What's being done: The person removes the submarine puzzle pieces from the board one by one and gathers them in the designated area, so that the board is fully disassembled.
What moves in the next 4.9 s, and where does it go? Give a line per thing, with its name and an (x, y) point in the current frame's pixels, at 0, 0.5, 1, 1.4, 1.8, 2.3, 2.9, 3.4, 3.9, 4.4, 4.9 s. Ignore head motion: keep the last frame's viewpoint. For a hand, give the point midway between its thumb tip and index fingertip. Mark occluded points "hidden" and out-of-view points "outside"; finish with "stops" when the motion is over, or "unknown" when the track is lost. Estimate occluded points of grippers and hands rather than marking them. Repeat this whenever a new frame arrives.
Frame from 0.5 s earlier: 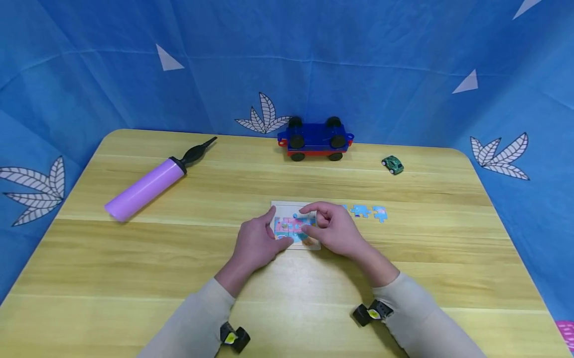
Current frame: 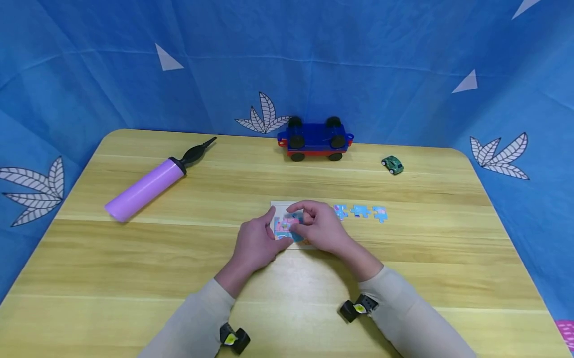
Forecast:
pink and blue jigsaw piece: (282, 225) (282, 225) (282, 225) (283, 224) (283, 223) (282, 224) (283, 225) (284, 223) (289, 224) (306, 227) (326, 230)
right hand: (291, 219) (288, 223) (288, 225) (289, 224) (290, 224) (288, 225) (286, 225) (286, 225) (293, 224) (309, 228) (329, 230)

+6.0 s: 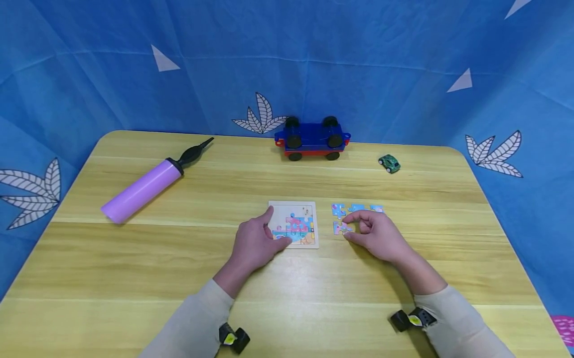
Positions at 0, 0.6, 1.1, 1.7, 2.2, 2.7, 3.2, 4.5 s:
right hand: (345, 228) (345, 228) (345, 228) (339, 227) (315, 226) (296, 223) stops

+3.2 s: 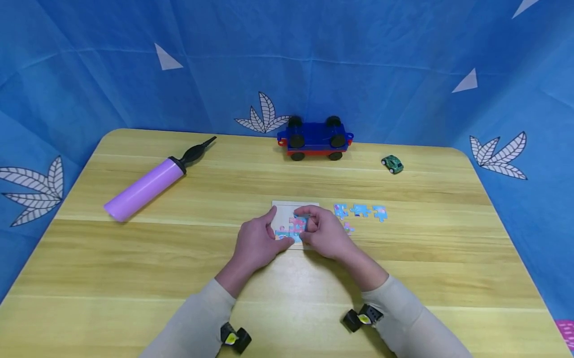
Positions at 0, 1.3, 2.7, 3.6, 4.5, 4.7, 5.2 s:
pink jigsaw piece with blue tab: (296, 224) (294, 224) (290, 224) (325, 235) (358, 233) (362, 233) (363, 231)
right hand: (299, 224) (298, 226) (294, 225) (330, 236) (362, 232) (365, 232) (367, 231)

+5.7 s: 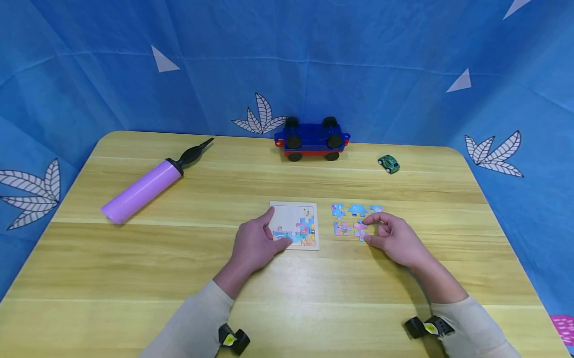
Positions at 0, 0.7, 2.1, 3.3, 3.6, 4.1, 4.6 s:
right hand: (364, 230) (359, 228) (305, 228) (305, 229) (305, 227) (305, 230) (306, 233)

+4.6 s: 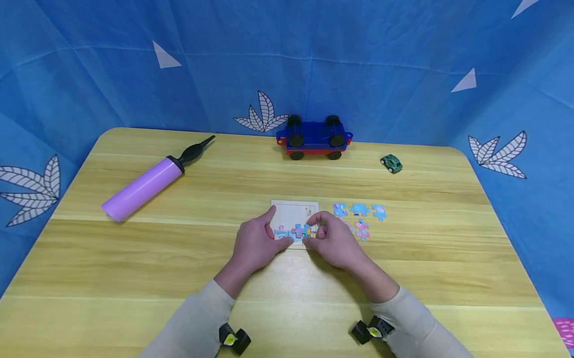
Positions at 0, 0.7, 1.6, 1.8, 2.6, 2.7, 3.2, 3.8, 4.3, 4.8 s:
blue jigsaw piece with pink and yellow patches: (301, 231) (318, 240) (375, 240) (384, 238) (382, 231) stops
right hand: (308, 232) (324, 241) (378, 241) (387, 239) (386, 232) stops

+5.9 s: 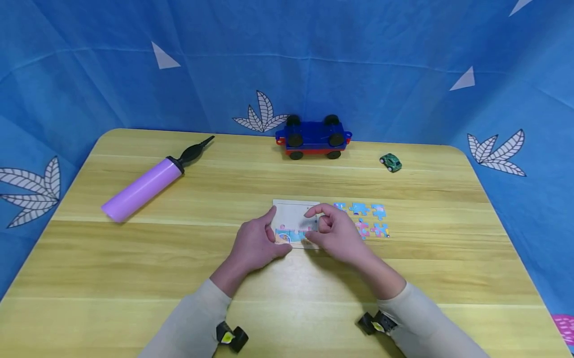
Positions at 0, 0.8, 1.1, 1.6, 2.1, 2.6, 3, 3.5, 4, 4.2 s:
right hand: (307, 224) (288, 231) (288, 232) (289, 233) (290, 232) stops

